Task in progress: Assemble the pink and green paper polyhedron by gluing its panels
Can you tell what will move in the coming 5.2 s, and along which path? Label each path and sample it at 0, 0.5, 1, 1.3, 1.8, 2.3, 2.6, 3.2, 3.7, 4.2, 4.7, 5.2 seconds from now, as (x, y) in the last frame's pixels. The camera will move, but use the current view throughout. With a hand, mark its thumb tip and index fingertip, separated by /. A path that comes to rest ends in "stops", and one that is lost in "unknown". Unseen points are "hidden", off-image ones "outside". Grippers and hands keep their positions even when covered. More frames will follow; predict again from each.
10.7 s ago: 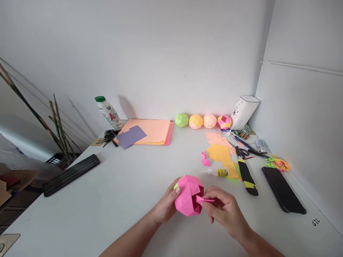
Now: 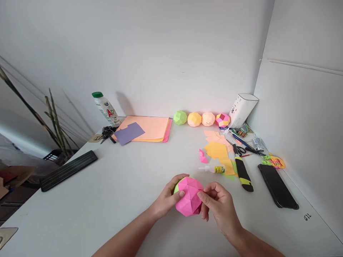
left hand: (185, 190)/(189, 177) (189, 196)/(191, 176) (186, 193)/(189, 176) (189, 218)/(192, 178) (194, 223)/(193, 181) (194, 224)/(192, 179) (196, 229)/(193, 180) (198, 228)/(194, 182) (199, 228)/(197, 187) (199, 227)/(197, 187) (197, 228)/(193, 180) (199, 228)/(193, 181)
right hand: (199, 190)/(205, 194) (196, 192)/(204, 197) (195, 193)/(201, 195) (194, 192)/(201, 196) (192, 200)/(198, 202) (192, 205)/(196, 203) (191, 206)/(198, 206) (192, 201)/(199, 201) (192, 197)/(203, 200) (194, 194)/(204, 199) (192, 204)/(197, 192) (193, 206)/(192, 188)

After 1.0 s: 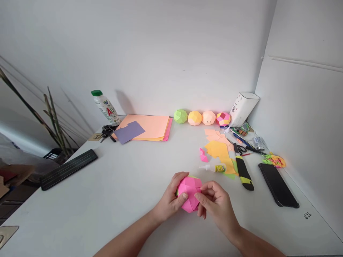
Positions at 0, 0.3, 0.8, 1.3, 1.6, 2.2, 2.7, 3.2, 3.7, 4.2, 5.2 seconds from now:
left hand: (187, 192)/(190, 175) (190, 217)/(193, 177) (195, 221)/(194, 180) (195, 223)/(193, 178) (197, 227)/(193, 179) (199, 226)/(195, 181) (200, 227)/(198, 186) (200, 226)/(198, 186) (198, 227)/(194, 179) (199, 226)/(194, 180) (196, 210)/(192, 178)
right hand: (196, 192)/(202, 194) (195, 191)/(202, 195) (193, 199)/(199, 201) (193, 203)/(197, 202) (192, 205)/(199, 204) (192, 200)/(200, 200) (193, 196)/(204, 199) (195, 193)/(205, 198) (193, 203)/(198, 191) (193, 205)/(193, 187) (200, 186)/(199, 183)

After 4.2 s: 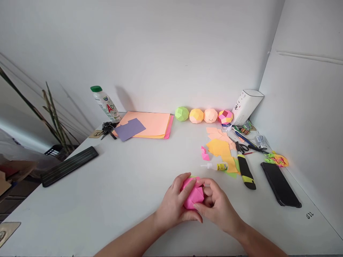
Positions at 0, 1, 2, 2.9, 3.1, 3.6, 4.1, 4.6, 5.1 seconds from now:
pink and green paper polyhedron: (192, 193) (196, 193) (191, 190) (186, 203) (187, 200) (184, 187) (178, 179) (188, 204) (188, 206)
small folded pink paper piece: (206, 156) (206, 156) (206, 156) (206, 156) (206, 156) (205, 158) (204, 154) (195, 175) (193, 176)
left hand: (202, 225)/(196, 178) (199, 209)/(194, 177) (184, 192)/(187, 169) (167, 217)/(189, 175) (170, 210)/(190, 173) (170, 183)/(184, 166) (162, 170)/(181, 168) (175, 197)/(196, 179) (175, 202)/(198, 180)
right hand: (195, 204)/(195, 186) (203, 185)/(201, 182) (224, 168)/(221, 176) (206, 171)/(201, 172) (205, 172)/(202, 167) (209, 164)/(206, 165) (209, 161)/(204, 164) (199, 177)/(195, 178) (201, 176)/(198, 174)

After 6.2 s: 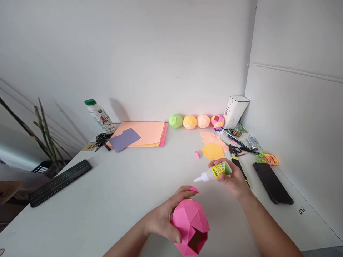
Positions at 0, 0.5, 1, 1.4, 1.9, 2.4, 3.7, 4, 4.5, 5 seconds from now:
pink and green paper polyhedron: (190, 227) (192, 230) (192, 231) (192, 230) (192, 231) (192, 230) (191, 227) (174, 218) (168, 208) (170, 207)
glue bottle with yellow label: (216, 171) (212, 178) (211, 181) (210, 182) (210, 182) (208, 182) (214, 179) (219, 171) (208, 188) (207, 190)
left hand: (180, 253)/(198, 195) outside/(199, 197) outside/(200, 197) outside/(200, 197) outside/(200, 197) (184, 256)/(200, 196) (182, 249)/(198, 193) (152, 207)/(190, 185) (146, 190)/(187, 184) (149, 189)/(188, 185)
right hand: (219, 174)/(215, 167) (210, 180)/(209, 175) (207, 185)/(209, 178) (205, 186)/(208, 180) (204, 185)/(207, 181) (203, 186)/(206, 180) (209, 180)/(211, 177) (224, 161)/(218, 167) (206, 179)/(204, 182) (204, 184)/(204, 184)

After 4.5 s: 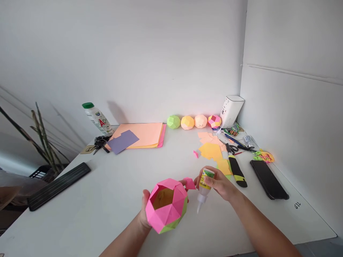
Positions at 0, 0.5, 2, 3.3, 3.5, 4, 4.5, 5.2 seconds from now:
pink and green paper polyhedron: (167, 206) (168, 205) (166, 194) (166, 192) (166, 193) stops
glue bottle with yellow label: (205, 186) (204, 187) (210, 177) (205, 185) (206, 185) (206, 185) (204, 190) (205, 187)
left hand: (145, 189)/(185, 182) (148, 188)/(186, 183) (147, 177)/(180, 179) (150, 174)/(182, 177) stops
right hand: (203, 177)/(201, 180) (201, 182)/(201, 182) (207, 182)/(207, 173) (198, 194)/(200, 179) (198, 194)/(200, 180) (197, 194)/(200, 181) (196, 194)/(199, 183) (198, 197)/(200, 181)

